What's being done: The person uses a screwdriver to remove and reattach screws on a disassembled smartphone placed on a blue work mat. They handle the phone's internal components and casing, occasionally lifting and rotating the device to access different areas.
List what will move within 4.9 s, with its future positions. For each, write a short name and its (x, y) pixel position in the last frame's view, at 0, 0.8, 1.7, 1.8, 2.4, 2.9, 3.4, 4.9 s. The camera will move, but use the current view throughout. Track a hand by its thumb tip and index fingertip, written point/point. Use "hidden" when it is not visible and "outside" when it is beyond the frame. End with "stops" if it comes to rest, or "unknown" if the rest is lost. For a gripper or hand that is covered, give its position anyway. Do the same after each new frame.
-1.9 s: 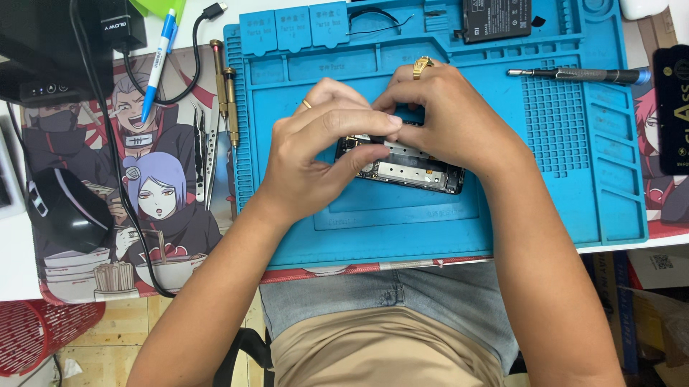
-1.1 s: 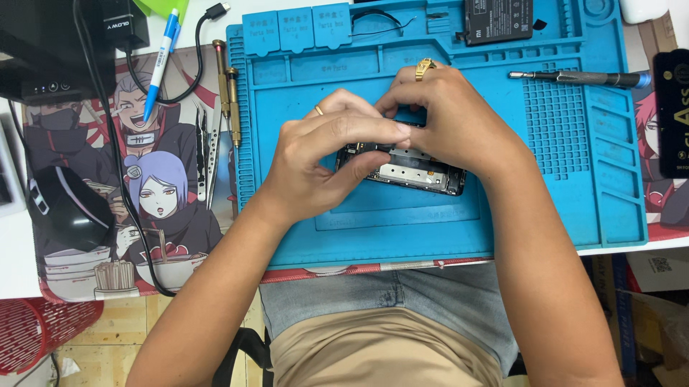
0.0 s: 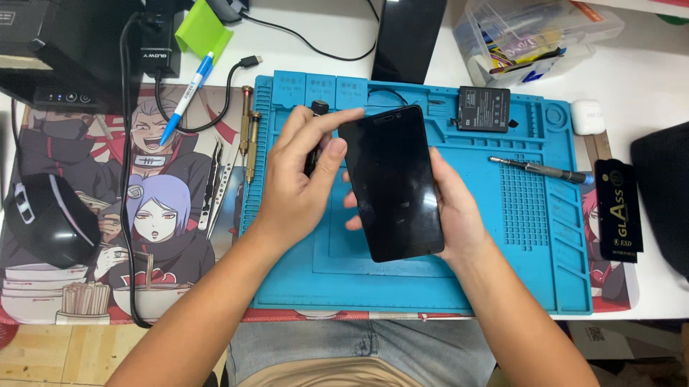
disassembled smartphone: (392, 184) (370, 164) (382, 183) (381, 182) (360, 194) (352, 193) (353, 199) (390, 191)
black precision screwdriver: (315, 134) (323, 115) (318, 116) (320, 115) (303, 113) (297, 114) (310, 119) (323, 141)
left hand: (340, 144)/(357, 117) (392, 202)/(367, 123) (383, 178)/(359, 127) (384, 174)/(362, 117) (349, 145)/(343, 145) (344, 147)/(335, 143) (350, 153)/(340, 150) (375, 195)/(376, 183)
right hand: (431, 153)/(359, 154) (399, 197)/(378, 167) (421, 175)/(411, 188) (415, 163)/(373, 155) (393, 165)/(351, 178) (389, 172)/(365, 186) (378, 179)/(393, 200) (396, 219)/(382, 195)

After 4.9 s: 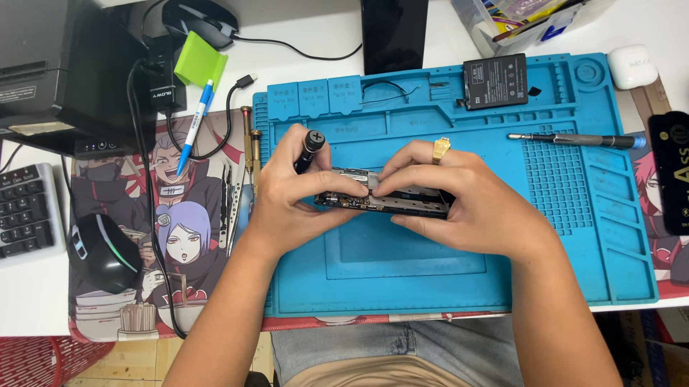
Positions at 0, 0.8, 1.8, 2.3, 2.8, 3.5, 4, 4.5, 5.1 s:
disassembled smartphone: (383, 195) (384, 194) (386, 201) (384, 199) (380, 195) (453, 138) (420, 175) stops
black precision screwdriver: (307, 154) (317, 157) (322, 160) (322, 160) (297, 146) (288, 134) (283, 131) (281, 135) (283, 139)
left hand: (370, 199)/(366, 188) (368, 208)/(366, 199) (372, 210)/(370, 204) (373, 210)/(369, 204) (369, 200)/(354, 157) (295, 132)/(265, 91) (291, 129)/(253, 92) (288, 130)/(242, 94) (290, 131)/(250, 99)
right hand: (394, 222)/(373, 200) (393, 229)/(377, 185) (397, 232)/(380, 181) (394, 230)/(381, 185) (399, 228)/(370, 172) (460, 123)/(467, 91) (435, 176)/(447, 99) (427, 175)/(442, 109) (427, 177)/(442, 111)

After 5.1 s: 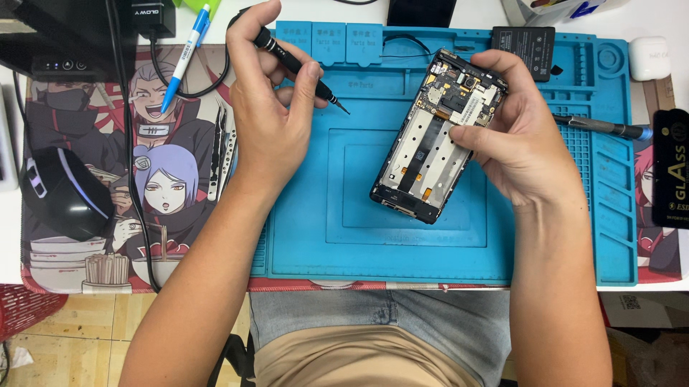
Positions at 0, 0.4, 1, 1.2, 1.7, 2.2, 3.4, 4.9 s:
disassembled smartphone: (439, 137) (439, 135) (439, 132) (439, 135) (432, 169) (414, 179) (415, 180) (417, 188)
black precision screwdriver: (303, 73) (302, 74) (303, 71) (302, 71) (314, 77) (322, 84) (366, 119) hidden
left hand: (310, 66)/(272, 16) (309, 68)/(274, 14) (311, 64)/(270, 9) (312, 65)/(270, 11) (324, 70)/(280, 17) (341, 77)/(302, 31) (392, 141)/(371, 93) (417, 153)/(428, 119)
right hand: (450, 139)/(476, 68) (452, 138)/(479, 65) (445, 137)/(476, 65) (441, 139)/(468, 66) (412, 145)/(423, 102) (393, 158)/(394, 135) (398, 131)/(405, 131) (415, 124)/(416, 133)

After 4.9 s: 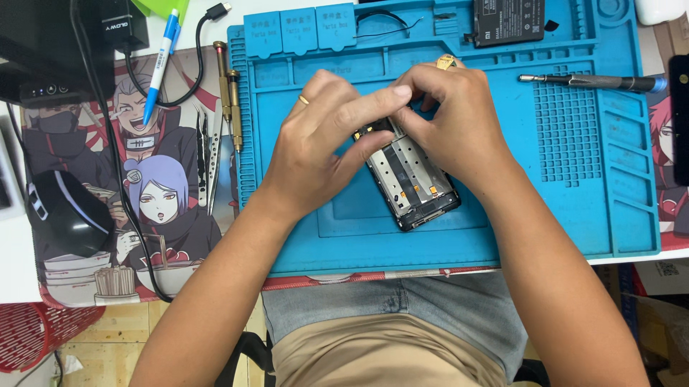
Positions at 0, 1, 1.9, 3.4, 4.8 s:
left hand: (395, 137)/(399, 99) (379, 129)/(404, 82) (394, 135)/(402, 98) (372, 124)/(389, 75) (367, 127)/(388, 79)
right hand: (398, 105)/(399, 115) (395, 110)/(403, 113) (403, 110)/(395, 115) (384, 108)/(387, 113) (380, 105)/(388, 114)

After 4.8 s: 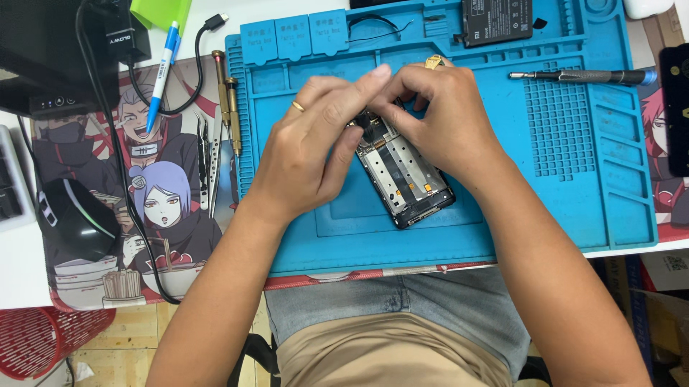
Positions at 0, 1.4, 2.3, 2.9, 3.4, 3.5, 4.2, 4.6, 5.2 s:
disassembled smartphone: (401, 168) (400, 167) (403, 169) (403, 169) (402, 169) (402, 169) (390, 168) (395, 184) (409, 155)
black precision screwdriver: hidden (345, 119) (351, 128) (350, 126) (342, 126) (343, 126) (308, 112) (294, 110) (287, 105)
left hand: (358, 127)/(375, 81) (361, 131)/(350, 81) (366, 137)/(360, 97) (364, 137)/(357, 97) (353, 135)/(346, 95) (355, 135)/(348, 94) (320, 120)/(287, 67) (308, 117)/(279, 69) (296, 110)/(248, 61)
right hand: (372, 106)/(381, 115) (376, 113)/(379, 114) (372, 115)/(386, 117) (372, 114)/(386, 118) (372, 115)/(386, 118) (370, 114)/(386, 116) (377, 117)/(387, 122) (377, 109)/(385, 114) (421, 79)/(430, 87)

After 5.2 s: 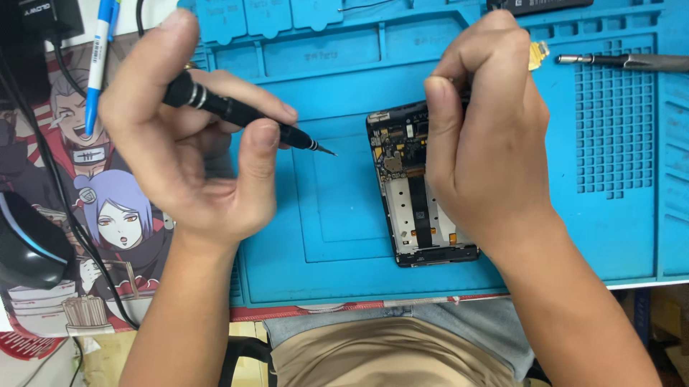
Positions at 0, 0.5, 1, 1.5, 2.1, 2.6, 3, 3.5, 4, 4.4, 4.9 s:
disassembled smartphone: (420, 185) (423, 178) (408, 182) (435, 210) (412, 242) (421, 242) (423, 240) (424, 242) (422, 242) (418, 244) (396, 229)
black precision screwdriver: (245, 116) (249, 124) (266, 146) (322, 163) (327, 156) (360, 156) (366, 152) (369, 152) (366, 151) (351, 156) (217, 123)
left hand: (260, 122)/(177, 52) (259, 133)/(185, 64) (292, 164)/(190, 100) (343, 198)/(277, 81) (329, 184)/(307, 38) (368, 178)/(340, 55) (375, 167)/(344, 58) (377, 167)/(346, 58) (372, 169)/(344, 56) (356, 192)/(324, 54) (224, 144)/(108, 12)
right hand: (443, 78)/(453, 86) (450, 78)/(454, 70) (414, 63)/(420, 62) (358, 99)/(373, 112) (322, 204)/(330, 232) (354, 206)/(344, 233) (351, 206)/(343, 227) (348, 208)/(349, 227) (344, 221)/(343, 232) (338, 215)/(352, 231) (316, 174)/(317, 168)

